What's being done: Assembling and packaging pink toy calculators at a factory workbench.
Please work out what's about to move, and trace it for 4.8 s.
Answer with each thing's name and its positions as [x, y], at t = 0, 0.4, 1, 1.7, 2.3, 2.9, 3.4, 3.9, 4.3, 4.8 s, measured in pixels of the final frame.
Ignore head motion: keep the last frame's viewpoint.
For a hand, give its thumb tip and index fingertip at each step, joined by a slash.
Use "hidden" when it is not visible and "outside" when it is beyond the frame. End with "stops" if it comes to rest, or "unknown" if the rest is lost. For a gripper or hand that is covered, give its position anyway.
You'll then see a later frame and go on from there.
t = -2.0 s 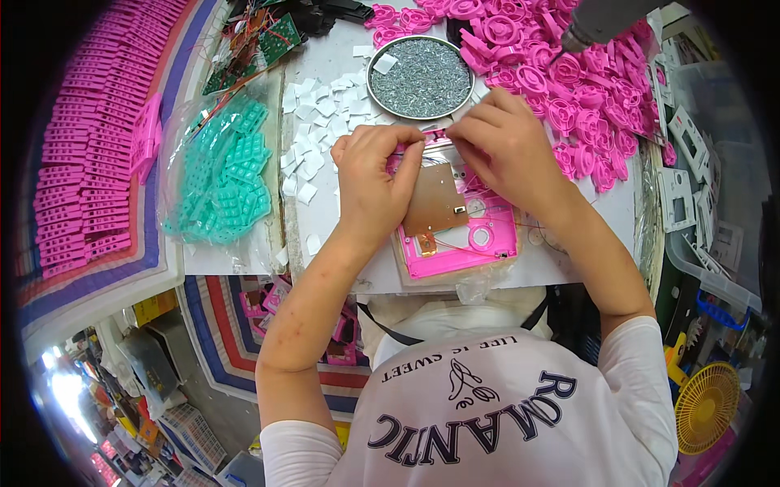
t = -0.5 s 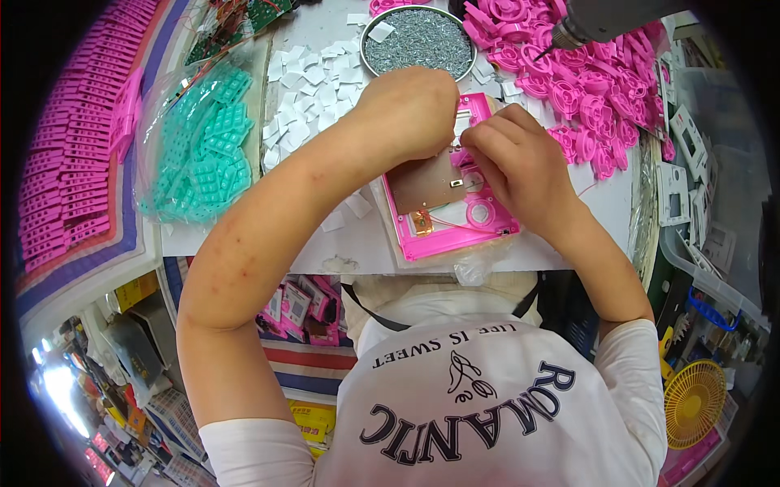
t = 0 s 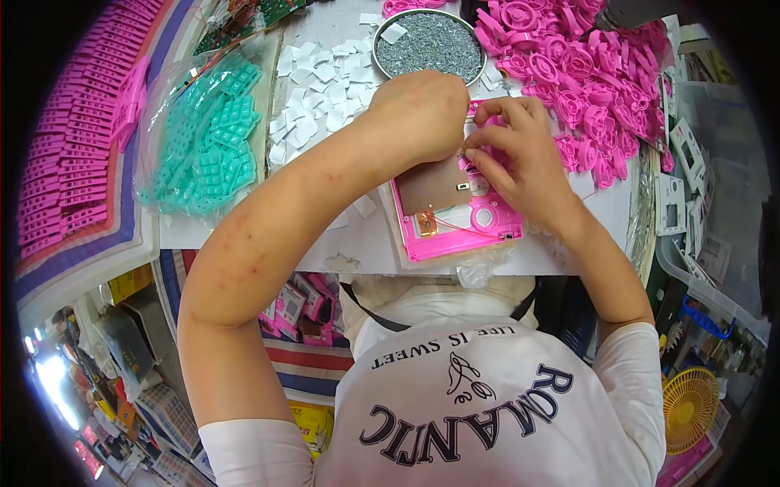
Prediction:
left hand: [450, 132]/[441, 128] [447, 132]/[443, 129] [433, 112]/[424, 103] [430, 122]/[428, 104] [427, 138]/[424, 130] [428, 150]/[432, 140] [418, 152]/[418, 146] [422, 153]/[420, 146] [427, 144]/[423, 138] [409, 144]/[405, 141]
right hand: [475, 156]/[474, 142] [482, 175]/[470, 150] [484, 176]/[471, 143] [454, 114]/[449, 101] [464, 141]/[454, 109] [539, 119]/[531, 86] [497, 116]/[495, 100] [400, 40]/[405, 26] [408, 17]/[411, 6] outside

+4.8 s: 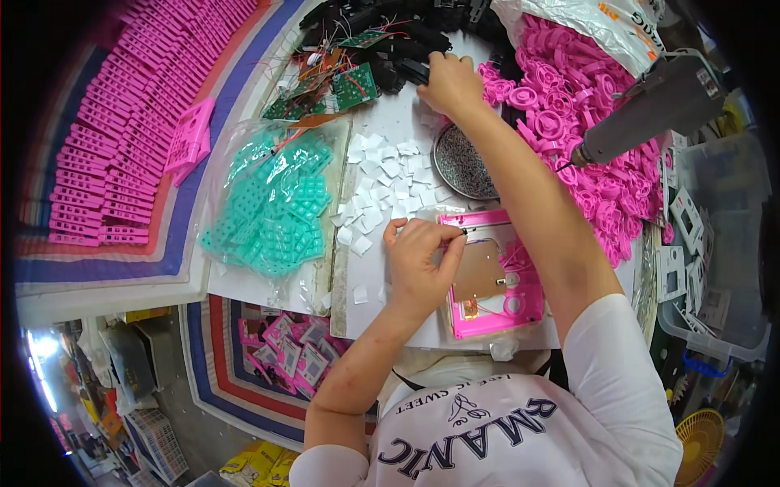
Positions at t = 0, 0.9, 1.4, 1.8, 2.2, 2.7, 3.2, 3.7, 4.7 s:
pink toy casing with circuit board: [491, 272] [484, 275] [485, 277] [486, 277] [485, 276] [486, 266] [481, 271] [486, 264] [477, 266]
black plastic roller module: [414, 71] [490, 261] [491, 250] [495, 251] [495, 252] [493, 282] [488, 285] [483, 283] [481, 291]
left hand: [460, 240]/[458, 238] [456, 240]/[455, 238] [459, 243]/[465, 240] [466, 248]/[469, 242] [460, 243]/[460, 239] [451, 237]/[451, 236] [461, 244]/[463, 241] [463, 263]/[469, 257] [473, 299]/[475, 270]
right hand: [427, 83]/[434, 67] [509, 291]/[495, 245] [483, 283]/[482, 225] [489, 283]/[484, 224] [528, 276]/[518, 234] [512, 304]/[504, 247] [503, 302]/[499, 252] [518, 295]/[508, 258] [512, 300]/[495, 273]

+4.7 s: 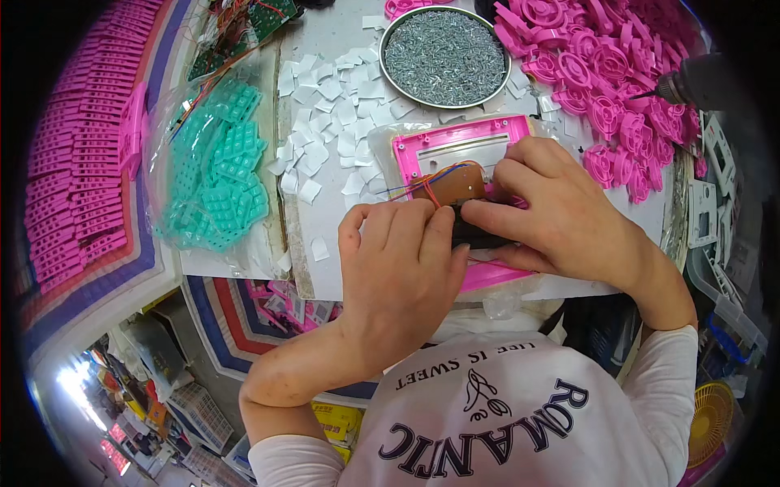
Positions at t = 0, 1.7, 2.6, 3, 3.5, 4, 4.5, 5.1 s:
pink toy casing with circuit board: [463, 195] [475, 199] [475, 197] [484, 196] [480, 195] [479, 195] [482, 200] [481, 207]
black plastic roller module: [469, 229] [472, 216] [497, 212] [498, 210] [481, 215] [479, 218] [489, 214] [479, 145]
grey electric screwdriver: [709, 83] [704, 66] [719, 241] [708, 268] [684, 225] [673, 250] [681, 180] hidden
left hand: [451, 250]/[449, 212] [437, 56]/[427, 60] [477, 232]/[477, 226] [478, 238]/[480, 226] [457, 251]/[444, 209] [460, 248]/[447, 211] [462, 248]/[451, 211] [452, 224]/[414, 166]

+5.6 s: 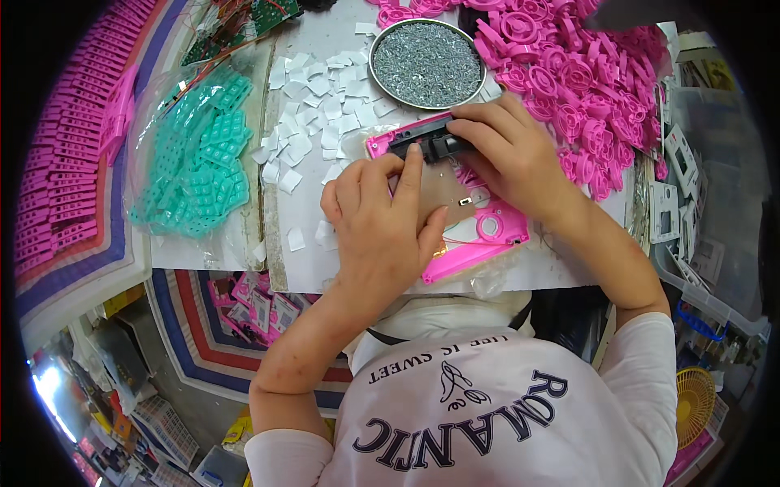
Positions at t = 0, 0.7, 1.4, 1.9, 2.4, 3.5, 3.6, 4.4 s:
black plastic roller module: [433, 140] [439, 137] [439, 137] [456, 136] [455, 136] hidden hidden hidden
grey electric screwdriver: [640, 10] [624, 54] [682, 158] [614, 55] [546, 13] [628, 34] stops
pink plastic dial wheel: hidden hidden hidden hidden hidden [493, 181] [494, 187] [475, 188]
left hand: [437, 213]/[412, 148] [422, 67]/[415, 64] [467, 179]/[467, 170] [448, 156]/[450, 130] [437, 158]/[445, 123] [490, 191]/[478, 175] [489, 206]/[479, 188] [464, 276]/[467, 219]
right hand: [464, 153]/[454, 123] [615, 29]/outside [638, 168]/[622, 68] [501, 58]/[511, 36] [529, 12]/outside [519, 191]/[529, 175] [516, 194]/[526, 183] [495, 218]/[491, 200]

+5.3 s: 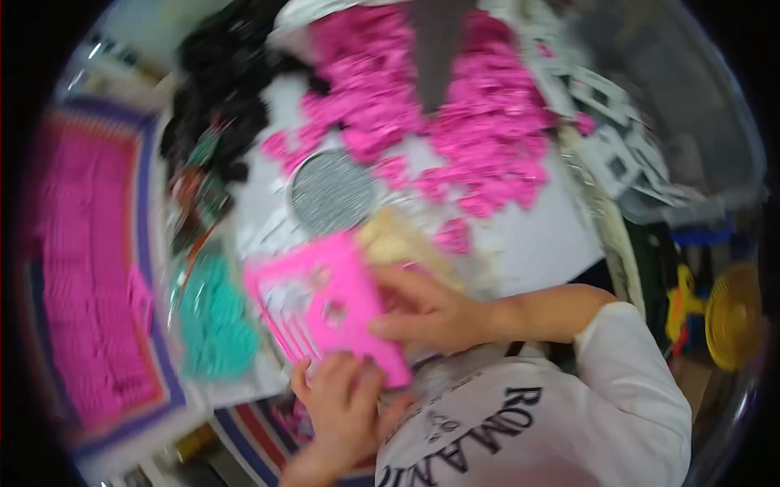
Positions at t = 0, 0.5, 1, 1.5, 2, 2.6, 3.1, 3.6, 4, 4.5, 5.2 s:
pink toy casing with keypad grid: [327, 312] [423, 317] [362, 310] [363, 313] [344, 250] [366, 290] [364, 287] [363, 297] [359, 302] [347, 306] [326, 313]
white printed faceplate: hidden hidden [609, 100] [394, 303] [375, 317] [333, 333] [358, 327] [353, 334] [359, 340] [352, 341] [332, 330]
left hand: [358, 384]/[339, 359] [387, 343]/[307, 295] [321, 321]/[291, 282] [349, 328]/[304, 278] [342, 327]/[284, 286] [373, 351]/[272, 314] [383, 350]/[292, 308] [380, 356]/[289, 319] [385, 357]/[293, 323] [379, 361]/[290, 333] [271, 342]/[259, 313]
right hand: [390, 329]/[355, 279] [471, 338]/[421, 289] [617, 110]/[618, 86] [432, 326]/[400, 258] [397, 312]/[376, 262] [396, 301]/[370, 267] [395, 312]/[366, 275] [393, 314]/[362, 286] [390, 329]/[359, 291] [376, 328]/[360, 298] [412, 361]/[375, 317]

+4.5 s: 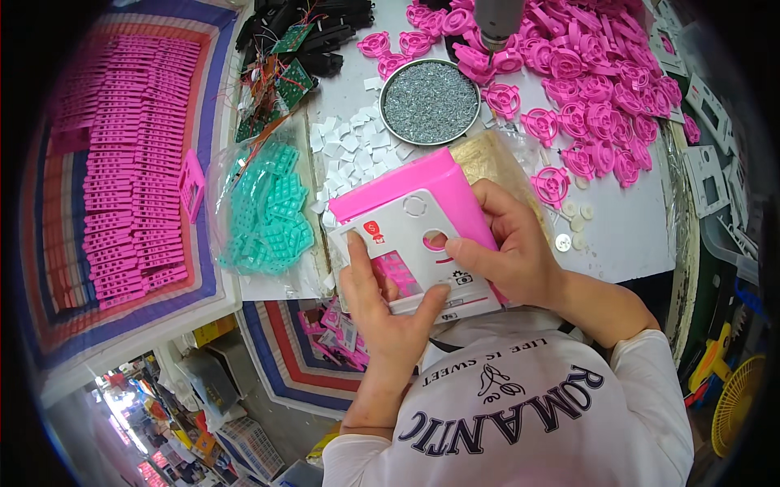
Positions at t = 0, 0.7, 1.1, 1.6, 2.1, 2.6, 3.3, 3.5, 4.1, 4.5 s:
pink toy casing with keypad grid: [420, 219] [395, 222] [396, 219] [409, 222] [406, 180] [482, 227] [472, 213] [472, 208] [465, 207] [465, 207]
white printed faceplate: [417, 258] [397, 242] [393, 237] [405, 238] [402, 203] [462, 195] [447, 182] stops
small white round disc: hidden hidden hidden hidden hidden [562, 242] [562, 242] [562, 242] [543, 255] [507, 254]
left hand: [436, 289]/[350, 236] [327, 241]/[320, 209] [319, 226]/[349, 222] [298, 188]/[337, 188] [337, 231]/[361, 221] [416, 258]/[436, 232] [469, 261]/[488, 232] [468, 261]/[487, 232] [528, 289]/[522, 273] [498, 272]/[494, 263]
right hand: [450, 249]/[440, 213] [475, 297]/[447, 239] [474, 291]/[455, 236] [483, 287]/[467, 234] [494, 252]/[470, 205] [521, 202]/[487, 172] [506, 201]/[480, 163] [536, 185]/[522, 147] [558, 254]/[555, 239] [517, 250]/[517, 239]

